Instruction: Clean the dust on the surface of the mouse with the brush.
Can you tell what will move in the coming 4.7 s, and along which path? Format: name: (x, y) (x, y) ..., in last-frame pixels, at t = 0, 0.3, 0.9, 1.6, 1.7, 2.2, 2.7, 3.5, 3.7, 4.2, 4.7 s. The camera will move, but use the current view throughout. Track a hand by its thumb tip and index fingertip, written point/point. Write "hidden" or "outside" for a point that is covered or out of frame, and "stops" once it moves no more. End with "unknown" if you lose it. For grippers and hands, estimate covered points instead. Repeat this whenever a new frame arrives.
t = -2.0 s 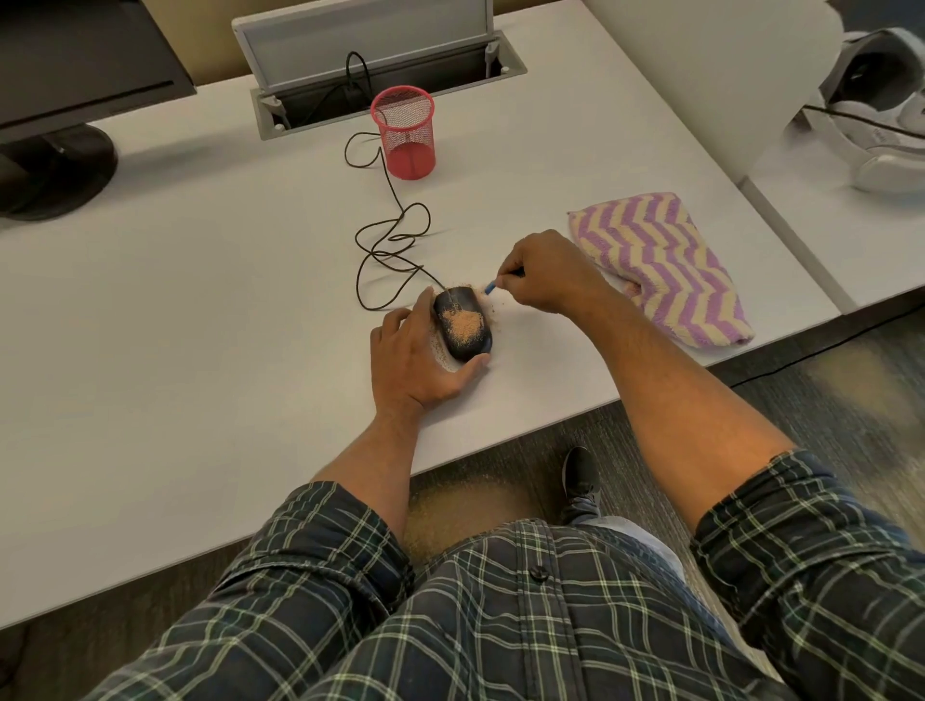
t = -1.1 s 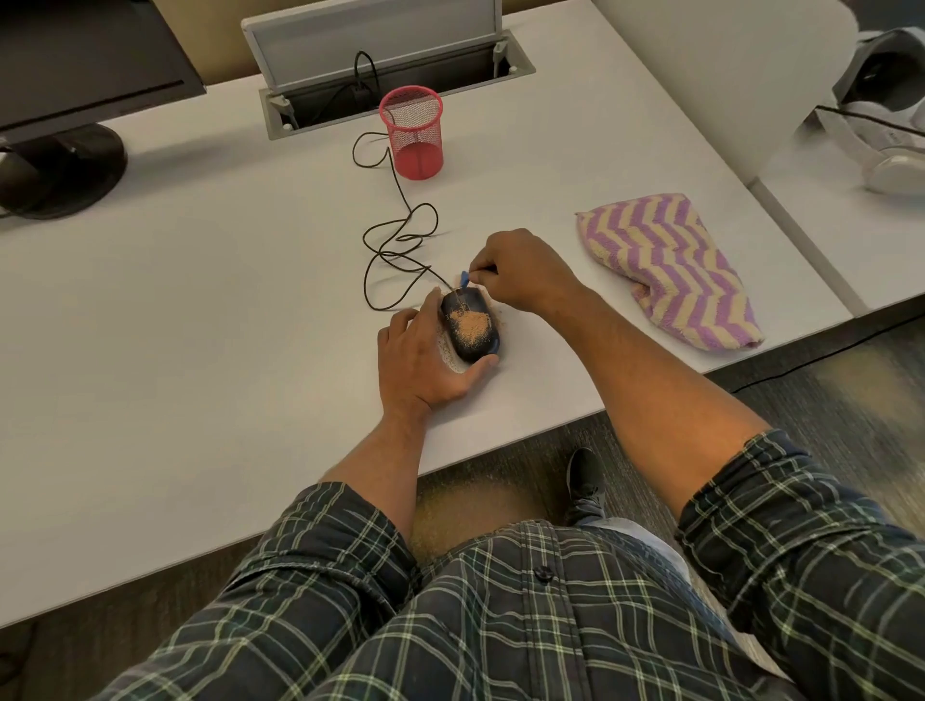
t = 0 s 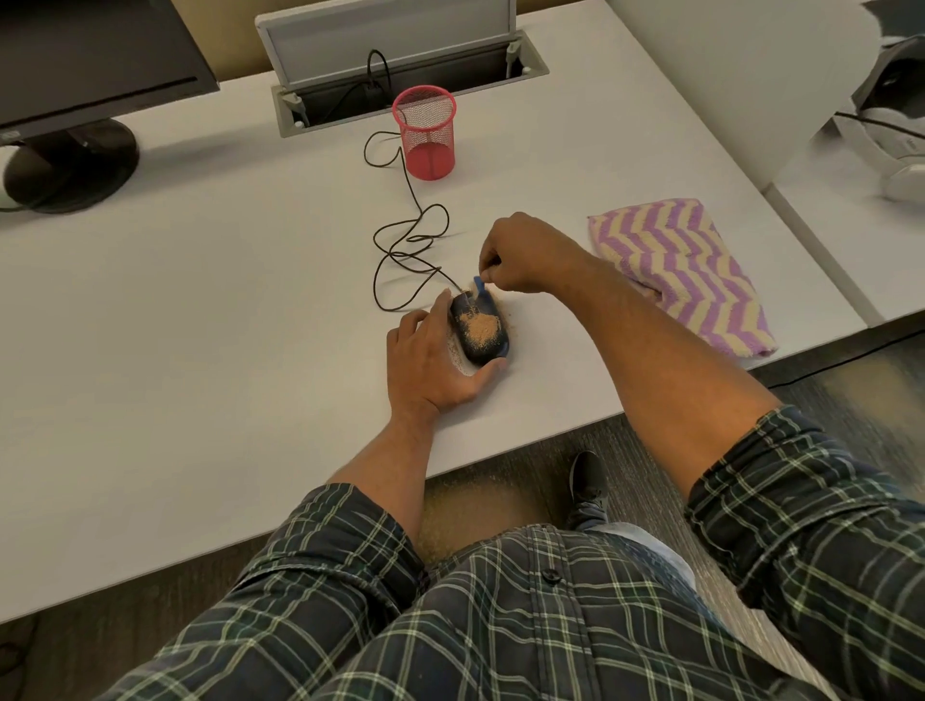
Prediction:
small blue brush: (478, 283) (486, 294) (486, 287) (471, 295) (469, 295) (474, 295) (473, 292) (477, 298) (479, 300) (479, 297) (480, 307)
right hand: (495, 282)/(488, 280) (497, 282)/(491, 280) (503, 278)/(493, 279) (479, 286)/(479, 277) (475, 286)/(478, 278) (472, 279)/(475, 271) (474, 293)/(475, 285) (488, 295)/(481, 290) stops

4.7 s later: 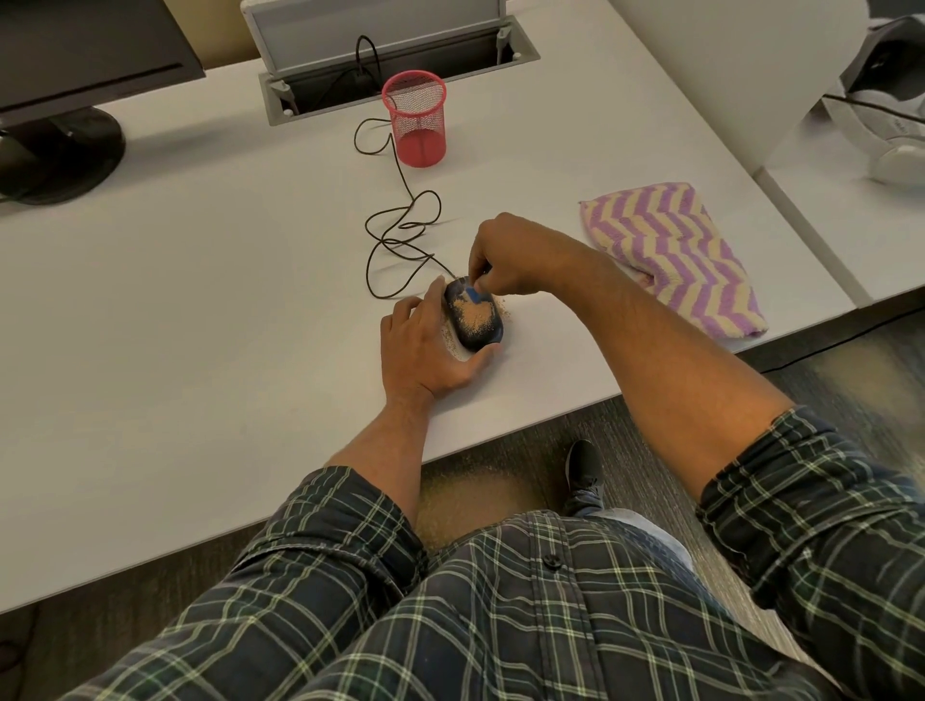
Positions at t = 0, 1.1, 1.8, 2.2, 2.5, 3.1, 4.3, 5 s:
right hand: (482, 284)/(475, 281) (492, 278)/(485, 276) (495, 276)/(490, 277) (496, 279)/(491, 280) (494, 278)/(490, 277) (485, 275)/(480, 272) (473, 276)/(470, 272) (498, 272)/(488, 274)

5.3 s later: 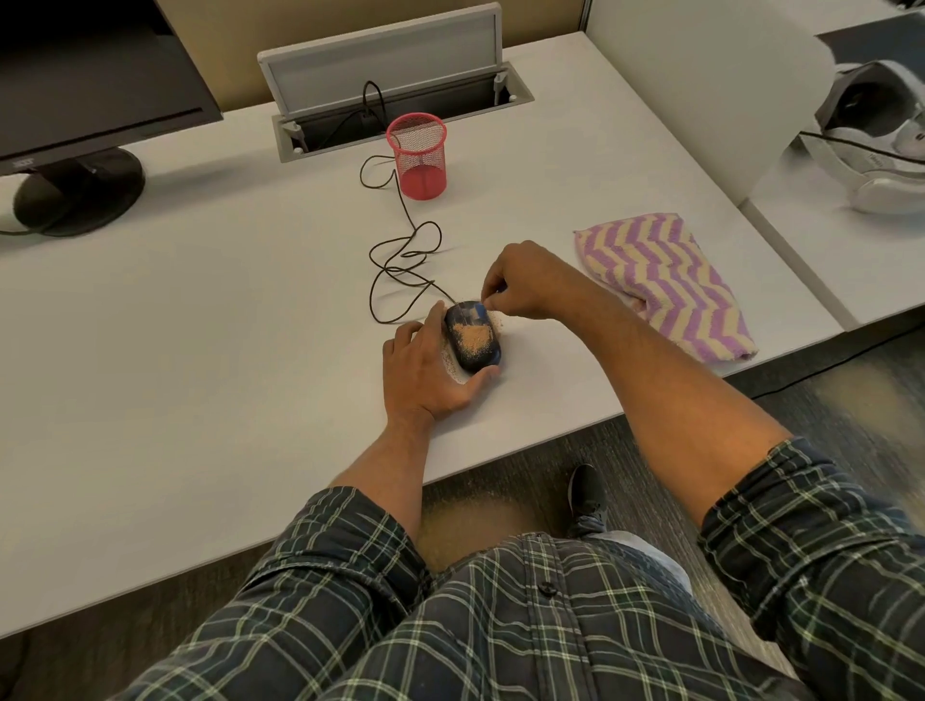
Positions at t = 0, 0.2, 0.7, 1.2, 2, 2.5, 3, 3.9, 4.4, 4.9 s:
small blue brush: (481, 309) (484, 305) (479, 313) (464, 323) (482, 313) (484, 311) (482, 313) (485, 318) (489, 322) (479, 302)
right hand: (497, 306)/(488, 305) (495, 299)/(487, 298) (490, 310)/(481, 307) (476, 315)/(468, 313) (492, 313)/(483, 312) (498, 305)/(488, 305) (495, 305)/(488, 304) (496, 310)/(491, 308) (501, 310)/(495, 308) (493, 296)/(485, 295)

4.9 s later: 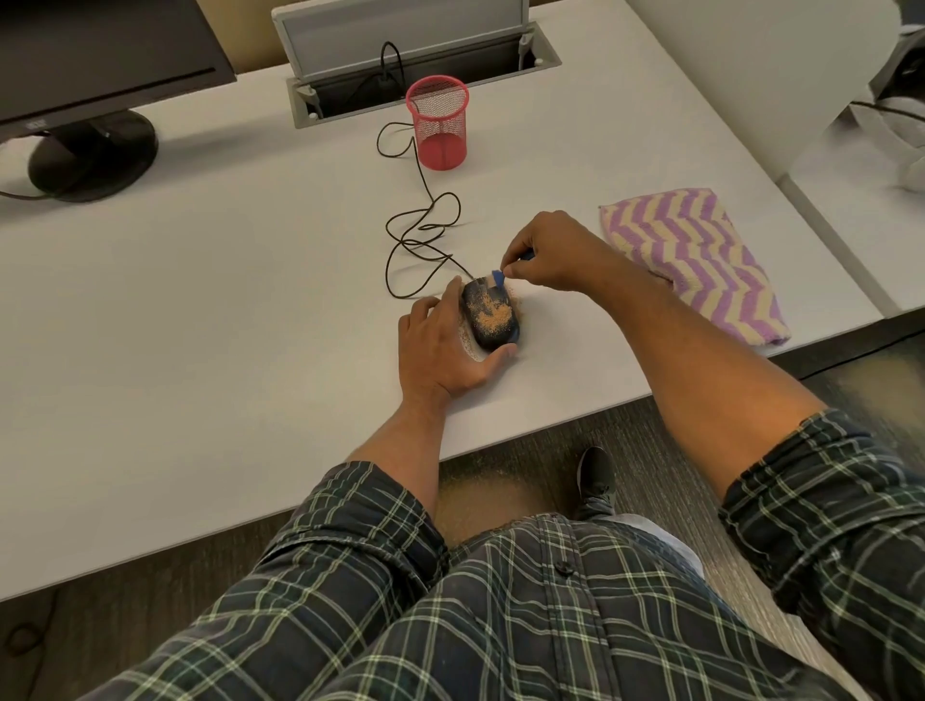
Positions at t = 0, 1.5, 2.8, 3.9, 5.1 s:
small blue brush: (499, 278) (500, 309) (499, 279) (501, 295) (501, 288)
right hand: (513, 272)/(506, 270) (511, 294)/(499, 293) (513, 274)/(505, 272) (506, 286)/(502, 282) (514, 280)/(505, 281)

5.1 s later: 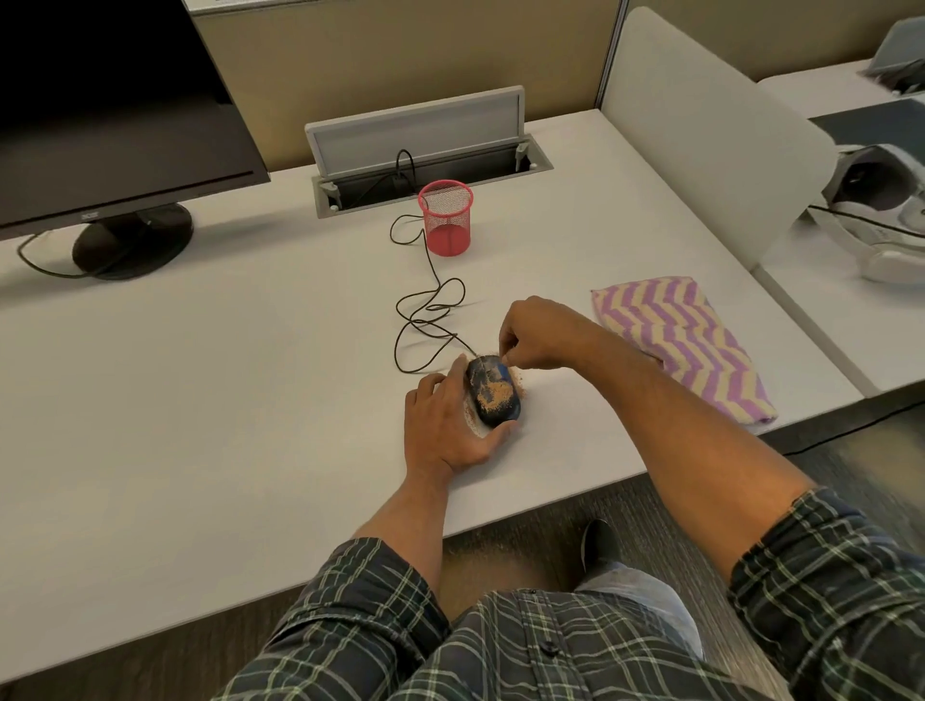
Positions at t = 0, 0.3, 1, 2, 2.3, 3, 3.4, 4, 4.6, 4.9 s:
right hand: (514, 360)/(507, 361) (514, 362)/(510, 362) (510, 362)/(504, 362) (508, 354)/(501, 353) (506, 357)/(501, 356) (509, 360)/(502, 356) (511, 364)/(504, 360) (518, 378)/(508, 375) (505, 357)/(498, 353) (513, 374)/(502, 371)

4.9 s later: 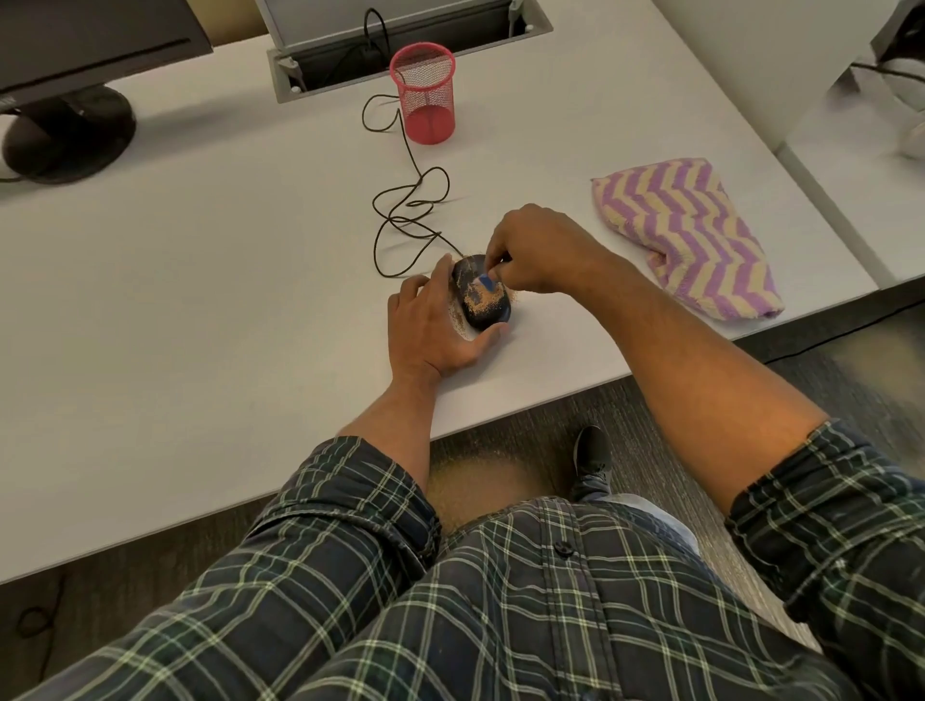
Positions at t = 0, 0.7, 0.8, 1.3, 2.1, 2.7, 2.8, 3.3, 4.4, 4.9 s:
small blue brush: (487, 279) (481, 271) (492, 275) (488, 278) (487, 270) (486, 280) (492, 259) (480, 277) (486, 281) (489, 276)
right hand: (500, 271)/(489, 269) (499, 267)/(489, 267) (500, 267)/(494, 265) (502, 273)/(491, 269) (503, 270)/(494, 268) (501, 269)/(491, 267) (504, 252)/(493, 252) (487, 269)/(488, 264) stops

